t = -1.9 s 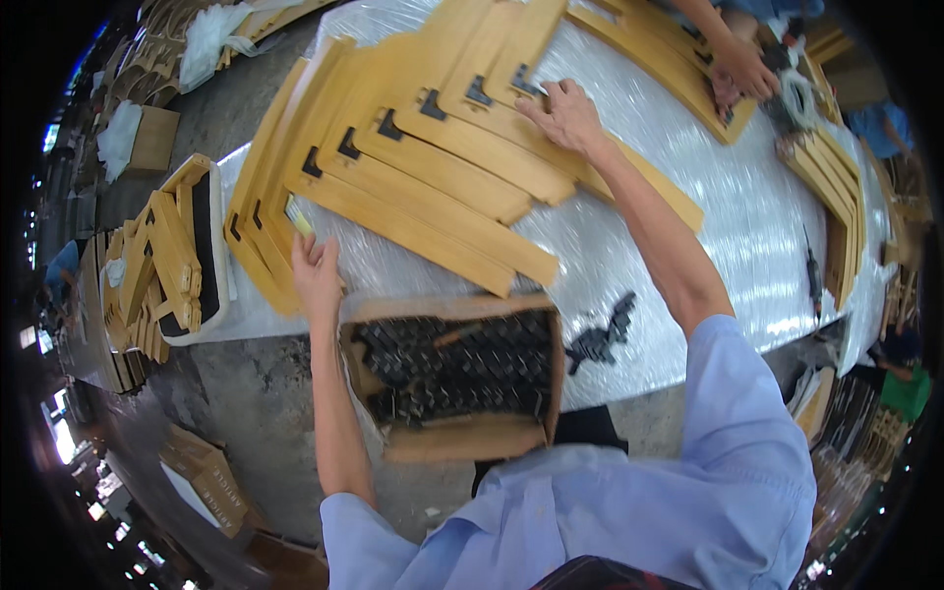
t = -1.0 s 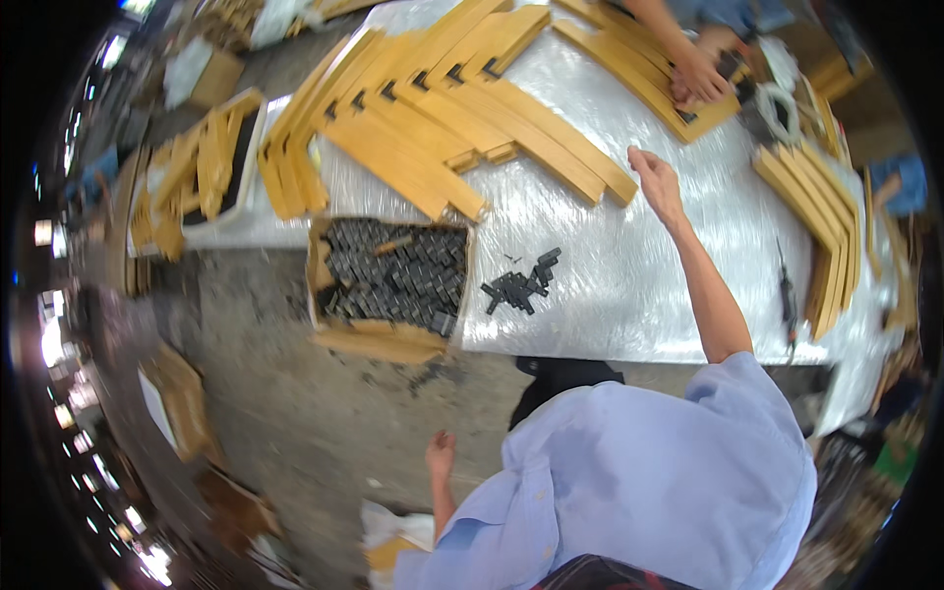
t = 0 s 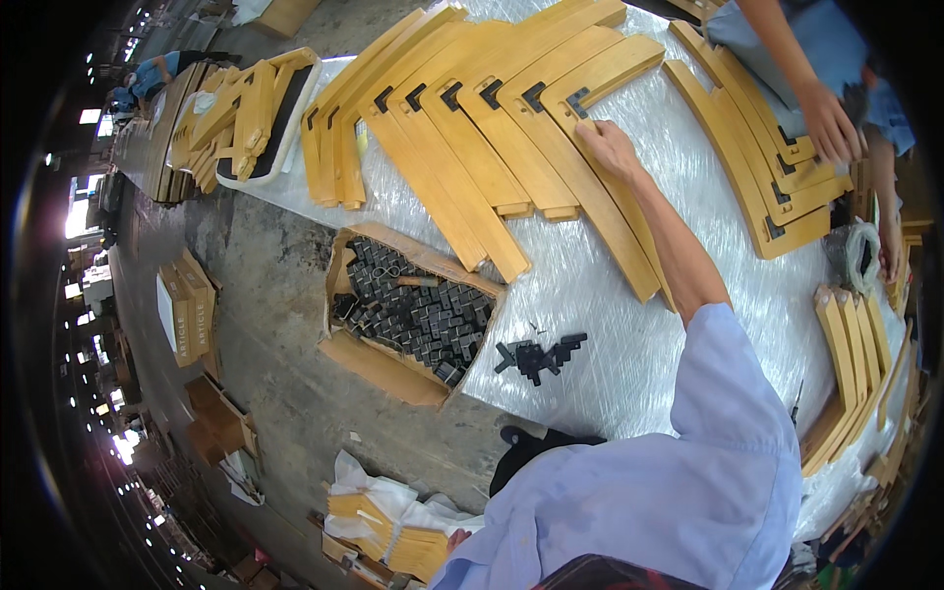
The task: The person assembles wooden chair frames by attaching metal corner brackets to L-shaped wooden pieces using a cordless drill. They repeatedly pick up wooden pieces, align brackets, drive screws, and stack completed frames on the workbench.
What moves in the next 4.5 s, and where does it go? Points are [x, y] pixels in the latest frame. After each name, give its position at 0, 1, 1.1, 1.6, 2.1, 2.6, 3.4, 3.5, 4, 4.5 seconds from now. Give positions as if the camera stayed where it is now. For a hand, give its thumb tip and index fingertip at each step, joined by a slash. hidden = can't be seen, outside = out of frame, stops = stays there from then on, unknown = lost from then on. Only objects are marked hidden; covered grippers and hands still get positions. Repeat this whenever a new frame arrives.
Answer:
row of wooden pieces with black brackets: [484, 125] [504, 125] stops
left hand: [480, 517]/[474, 515] [468, 452]/[468, 446] [472, 457]/[470, 450] [607, 520]/[624, 501] [724, 566]/[741, 568] [794, 364]/[801, 326] [819, 315]/[831, 272] [830, 301]/[825, 258] [821, 262]/[808, 256] [816, 267]/[804, 264]
right hand: [575, 126]/[587, 127] [666, 423]/[679, 411] [643, 455]/[659, 442] [647, 505]/[655, 501] [785, 455]/[785, 457] [789, 445]/[787, 453] [810, 456]/[801, 452] [808, 462]/[798, 454] [804, 460]/[793, 451] [799, 458]/[789, 449]

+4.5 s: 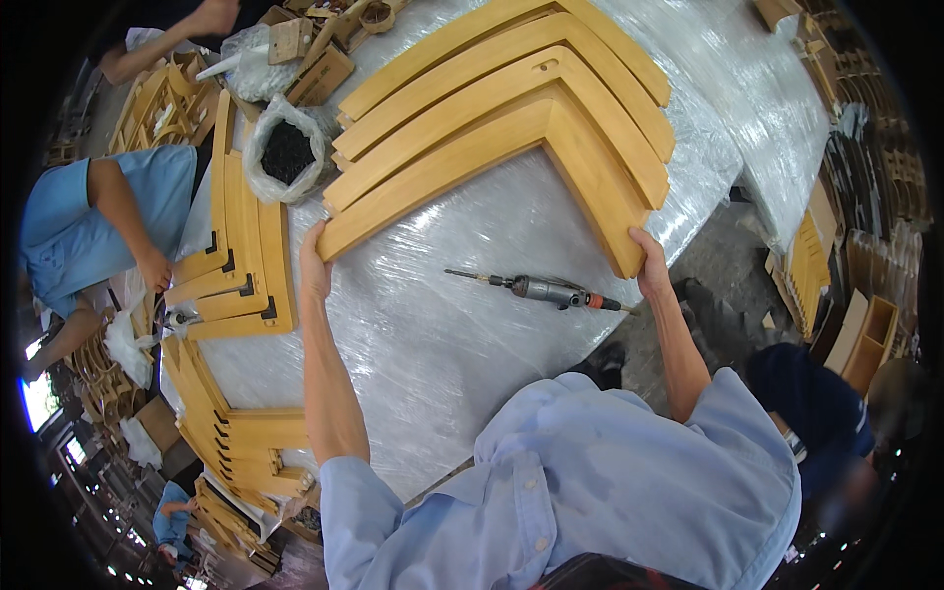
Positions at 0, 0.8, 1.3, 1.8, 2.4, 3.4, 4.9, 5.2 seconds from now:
L-shaped wooden piece: [501, 131] [498, 138] [498, 135] [498, 168] [489, 187] [454, 221] [387, 449] [397, 479]
left hand: [318, 222]/[331, 218] [342, 219]/[347, 226] [345, 217]/[339, 231] [369, 279]/[359, 274] [353, 291]/[358, 281] [330, 301]/[343, 285] [476, 520]/[474, 522] [482, 357]/[468, 345]
right hand: [635, 229]/[622, 227] [641, 203]/[627, 214] [635, 206]/[628, 211] [630, 237]/[621, 235] [651, 223]/[632, 219] [659, 241]/[633, 228] [541, 304]/[547, 259] [602, 49]/[595, 41]

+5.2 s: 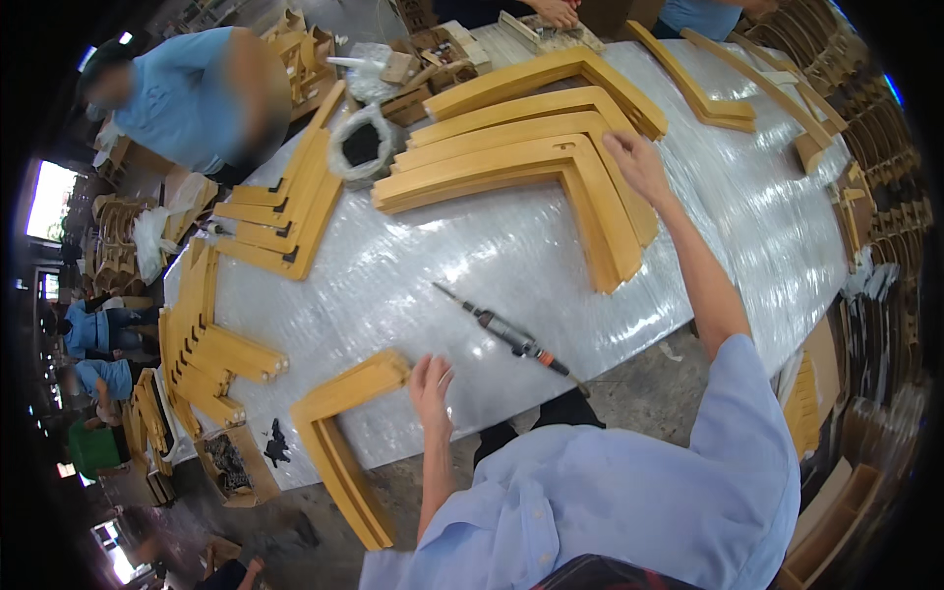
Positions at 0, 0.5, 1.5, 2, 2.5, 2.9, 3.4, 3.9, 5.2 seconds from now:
nested bunch of L-shaped wooden pieces: [561, 136] [566, 126] [555, 99] [556, 104] [552, 117] [560, 116] [531, 84] outside outside
stack of L-shaped wooden pieces: [558, 65] [558, 65] [558, 65] [549, 64] [544, 70] [561, 79] [574, 93] [563, 97] [330, 465]
left hand: [432, 365]/[427, 356] [547, 155]/[558, 165] [594, 189]/[569, 196] [613, 212]/[572, 207] [614, 220]/[563, 214] [615, 215]/[570, 206] [615, 210]/[578, 206] [554, 340]/[537, 326] [375, 478]/[354, 483]
right hand: [606, 140]/[608, 137] [544, 90]/[574, 101] [578, 83]/[591, 70] [587, 75]/[594, 83] [559, 51]/[556, 60] [585, 74]/[578, 76] [615, 75]/[619, 78] [642, 142]/[658, 126] [393, 370]/[367, 338]

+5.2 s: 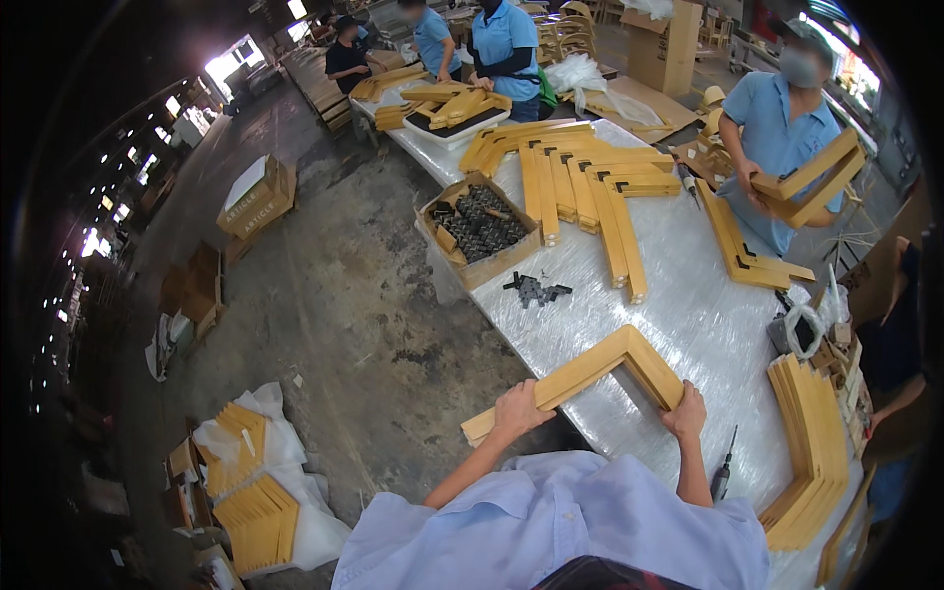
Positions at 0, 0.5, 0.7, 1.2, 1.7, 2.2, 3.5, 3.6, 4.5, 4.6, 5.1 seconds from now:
L-shaped wooden piece: [594, 358] [595, 357] [594, 359] [600, 359] [605, 360] [598, 359] [600, 356] [607, 352] [599, 351] [600, 349] [646, 293]
left hand: [550, 414]/[532, 389] [559, 413]/[541, 387] [557, 408]/[540, 384] [568, 405]/[549, 379] [551, 373]/[560, 361] [435, 540]/[476, 546] [472, 511]/[531, 484] [546, 405]/[555, 379] [535, 417]/[509, 404] [536, 415]/[509, 401] [583, 386]/[565, 377]
right hand: [662, 411]/[686, 383] [656, 407]/[679, 388] [654, 404]/[675, 388] [661, 400]/[681, 387] [663, 402]/[683, 387] [661, 400]/[680, 387] [660, 400]/[681, 386] [659, 401]/[680, 387] [656, 400]/[679, 384] [655, 401]/[680, 381] [612, 380]/[643, 357]

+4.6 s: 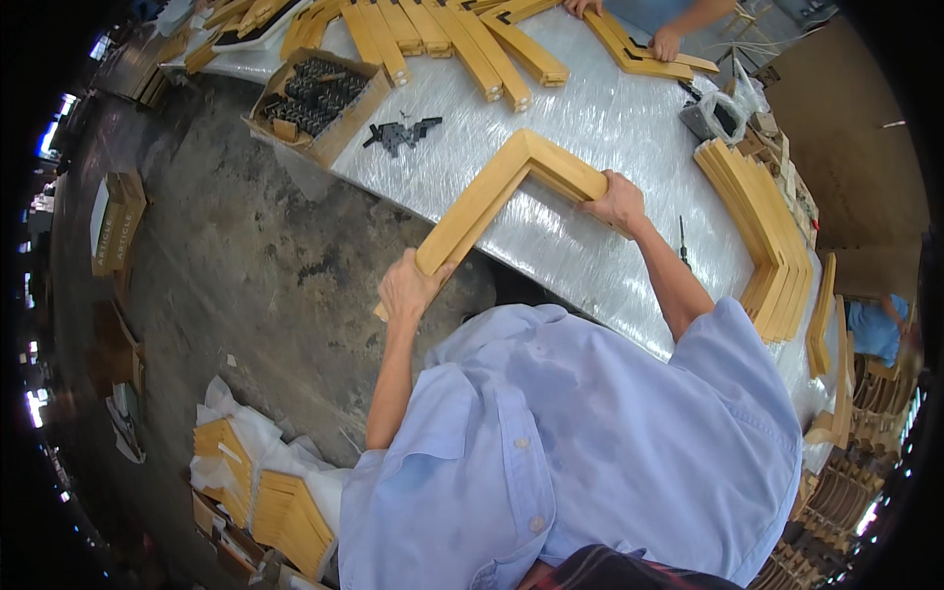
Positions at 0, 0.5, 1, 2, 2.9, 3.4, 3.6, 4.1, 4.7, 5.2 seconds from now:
L-shaped wooden piece: [497, 170] [532, 86] [567, 69] [542, 129] stops
L-shaped wooden piece: hidden [516, 171] [493, 194] [498, 195] [479, 169] [479, 173] stops
L-shaped wooden piece: hidden hidden hidden hidden [494, 202] [510, 246] [516, 248] [515, 249] [511, 237] [523, 221]
left hand: [454, 267]/[418, 265] [493, 212]/[468, 210] [497, 240]/[463, 203] [468, 206]/[446, 187] [431, 314]/[400, 301] [434, 359]/[421, 344] [436, 366]/[424, 352] [437, 366]/[425, 349] [444, 351]/[421, 342] [462, 334]/[432, 325]
right hand: [582, 208]/[602, 181] [525, 193]/[552, 160] [598, 164]/[610, 138] [572, 185]/[580, 159] [607, 229]/[620, 206] [621, 276]/[634, 253] [600, 213]/[622, 183] [552, 173]/[543, 148] [563, 179]/[572, 165] [511, 287]/[512, 279]

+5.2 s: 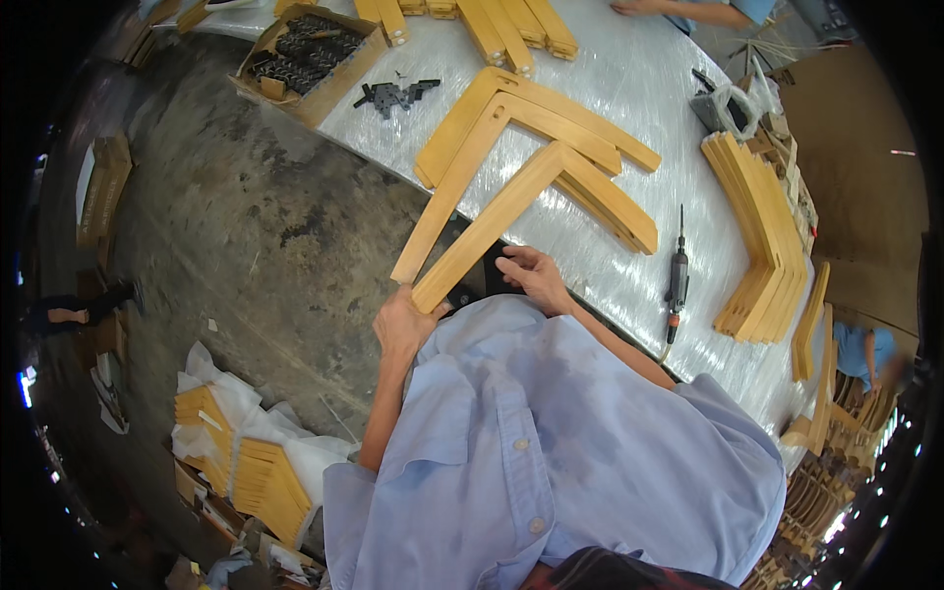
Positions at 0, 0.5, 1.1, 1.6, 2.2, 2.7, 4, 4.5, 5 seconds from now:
L-shaped wooden piece: [550, 99] [550, 99] [550, 99] [550, 99] [550, 99] [550, 99] [587, 142] [593, 138] [597, 129]
L-shaped wooden piece: [475, 147] [475, 147] [475, 147] [475, 147] [475, 147] [475, 147] [496, 151] [501, 144] [504, 134]
L-shaped wooden piece: [519, 193] [535, 170] [639, 75] [588, 162] [574, 169] [567, 172] [567, 202] [574, 190] [577, 177]
L-shaped wooden piece: [580, 196] [580, 196] [512, 197] [504, 213] [499, 232] [497, 226] [487, 224] [489, 214] [492, 199]
left hand: [447, 308]/[416, 296] [463, 304]/[431, 293] [508, 251]/[482, 221] [464, 301]/[443, 280] [468, 316]/[440, 295] [464, 304]/[433, 285] [432, 270]/[405, 256] [435, 264]/[406, 249] [472, 233]/[450, 188]
right hand: [501, 262]/[503, 253] [489, 214]/[490, 204] [626, 209]/[647, 163] [637, 228]/[621, 183] [603, 210]/[603, 171] [579, 172]/[593, 144] [602, 198]/[630, 194] [523, 215]/[554, 174] unknown

